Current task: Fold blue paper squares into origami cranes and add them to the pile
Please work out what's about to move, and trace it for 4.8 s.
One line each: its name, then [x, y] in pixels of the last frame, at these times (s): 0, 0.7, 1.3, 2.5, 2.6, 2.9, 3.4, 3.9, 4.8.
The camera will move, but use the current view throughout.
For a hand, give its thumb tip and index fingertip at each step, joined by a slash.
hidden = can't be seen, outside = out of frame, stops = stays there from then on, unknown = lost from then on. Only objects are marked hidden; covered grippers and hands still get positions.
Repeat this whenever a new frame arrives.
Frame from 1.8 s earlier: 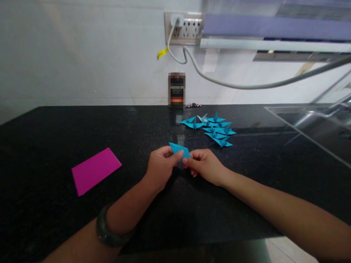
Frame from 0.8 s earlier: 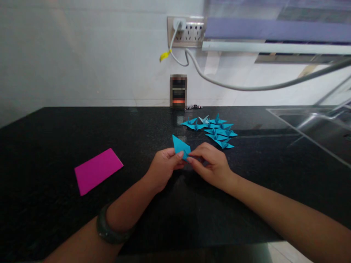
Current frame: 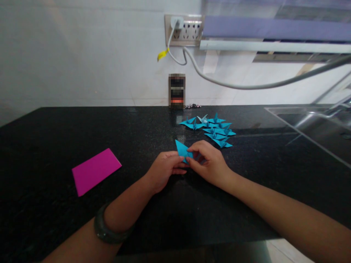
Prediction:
partly folded blue origami paper: [184, 151] [181, 153] [180, 153] [180, 150] [179, 150] [179, 149] [180, 151] [184, 157] [188, 158]
left hand: [187, 157]/[190, 159] [181, 148]/[185, 154] [180, 147]/[185, 153] [178, 147]/[185, 151] [177, 146]/[183, 151] [178, 147]/[183, 151] [182, 147]/[184, 154] [184, 152]/[187, 158] [185, 151]/[190, 157]
right hand: [190, 159]/[188, 153] [192, 154]/[186, 153] [192, 157]/[185, 152] [194, 156]/[186, 156] [192, 158]/[186, 156] [190, 158]/[187, 159] [190, 161]/[188, 161] [191, 159]/[185, 154] [188, 157]/[190, 157]

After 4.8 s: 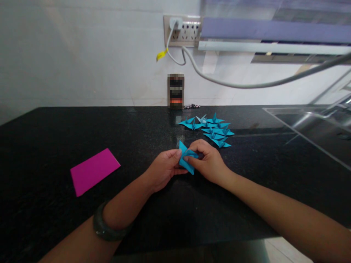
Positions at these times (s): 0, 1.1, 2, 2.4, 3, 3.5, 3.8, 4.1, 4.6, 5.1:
partly folded blue origami paper: [186, 158] [187, 156] [187, 158] [187, 159] [185, 155] [179, 151] [181, 151] [185, 159] [182, 157] [179, 155]
left hand: [184, 151]/[189, 157] [182, 147]/[190, 158] [186, 153]/[185, 165] [186, 155]/[185, 168] [182, 151]/[185, 163] [183, 150]/[186, 156] [183, 153]/[185, 158] [184, 159]/[185, 166] [182, 157]/[183, 163] [185, 154]/[185, 157]
right hand: [187, 157]/[189, 157] [188, 153]/[191, 159] [189, 150]/[190, 158] [190, 150]/[190, 149] [194, 143]/[192, 151] [186, 151]/[187, 153] [183, 154]/[186, 153] [190, 152]/[190, 155] [192, 144]/[192, 153] [181, 157]/[187, 157]

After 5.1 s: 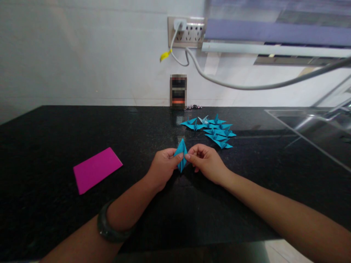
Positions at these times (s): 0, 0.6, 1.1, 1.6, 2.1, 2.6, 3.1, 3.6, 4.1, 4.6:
partly folded blue origami paper: [182, 155] [185, 156] [186, 161] [182, 155] [181, 153] [181, 153] [181, 153] [179, 152] [187, 165] [188, 171]
left hand: [188, 154]/[187, 157] [189, 155]/[191, 158] [189, 156]/[187, 160] [184, 149]/[181, 157] [183, 148]/[180, 153] [182, 148]/[180, 154] [183, 148]/[181, 154] [180, 146]/[176, 154] [191, 160]/[187, 167] [191, 164]/[181, 174]
right hand: [184, 157]/[189, 157] [183, 156]/[191, 159] [185, 160]/[192, 162] [188, 153]/[191, 161] [188, 156]/[190, 163] [186, 156]/[189, 163] [187, 159]/[189, 164] [190, 162]/[190, 166] [189, 156]/[189, 153] [186, 166]/[188, 161]

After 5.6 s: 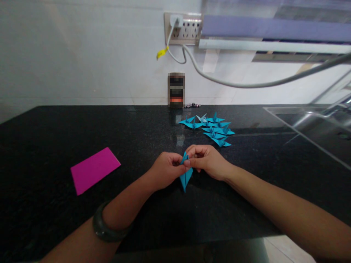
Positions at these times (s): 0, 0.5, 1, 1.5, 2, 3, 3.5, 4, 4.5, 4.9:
partly folded blue origami paper: [185, 172] [184, 166] [183, 166] [183, 166] [183, 167] [183, 166] [185, 163] [185, 161] [185, 158] [182, 157]
left hand: [191, 167]/[185, 172] [190, 162]/[186, 166] [190, 163]/[187, 166] [190, 163]/[187, 166] [191, 164]/[187, 167] [189, 162]/[188, 166] [189, 162]/[187, 167] [189, 161]/[187, 165] [188, 155]/[189, 161] [182, 148]/[179, 154]
right hand: [184, 163]/[188, 161] [187, 158]/[189, 156] [187, 159]/[191, 158] [187, 158]/[191, 157] [187, 158]/[190, 157] [187, 152]/[189, 155] [183, 157]/[187, 159] [183, 159]/[186, 157] [189, 143]/[188, 156] [181, 158]/[189, 162]

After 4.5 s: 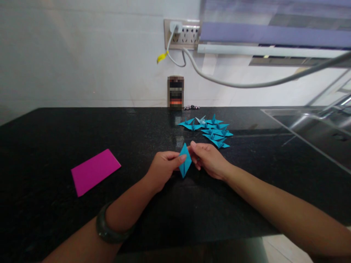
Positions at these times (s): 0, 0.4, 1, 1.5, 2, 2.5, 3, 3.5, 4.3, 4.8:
partly folded blue origami paper: [185, 160] [182, 159] [178, 152] [178, 151] [180, 151] [180, 149] [179, 148] [179, 156] stops
left hand: [187, 157]/[189, 162] [181, 150]/[179, 156] [177, 147]/[174, 152] [180, 150]/[177, 151] [178, 148]/[176, 152] [179, 148]/[175, 152] [179, 150]/[177, 157] [182, 155]/[180, 162] stops
right hand: [188, 145]/[187, 158] [181, 159]/[188, 164] [180, 152]/[187, 157] [182, 149]/[182, 152] [184, 146]/[182, 151] [184, 148]/[186, 150] [185, 154]/[183, 141] [183, 161]/[180, 162] [182, 158]/[181, 162] [182, 159]/[181, 160]

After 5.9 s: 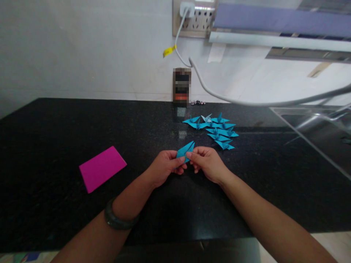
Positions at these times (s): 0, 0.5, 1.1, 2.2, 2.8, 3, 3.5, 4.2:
left hand: [188, 159]/[186, 163] [190, 160]/[188, 164] [190, 161]/[189, 164] [185, 154]/[183, 154] [185, 152]/[181, 156] [186, 154]/[185, 159] [187, 156]/[183, 164] [186, 157]/[183, 165]
right hand: [185, 154]/[192, 161] [185, 156]/[193, 161] [190, 150]/[194, 158] [187, 164]/[190, 165] [189, 151]/[194, 158] [188, 153]/[192, 157] [189, 163]/[183, 162] [190, 161]/[184, 163]

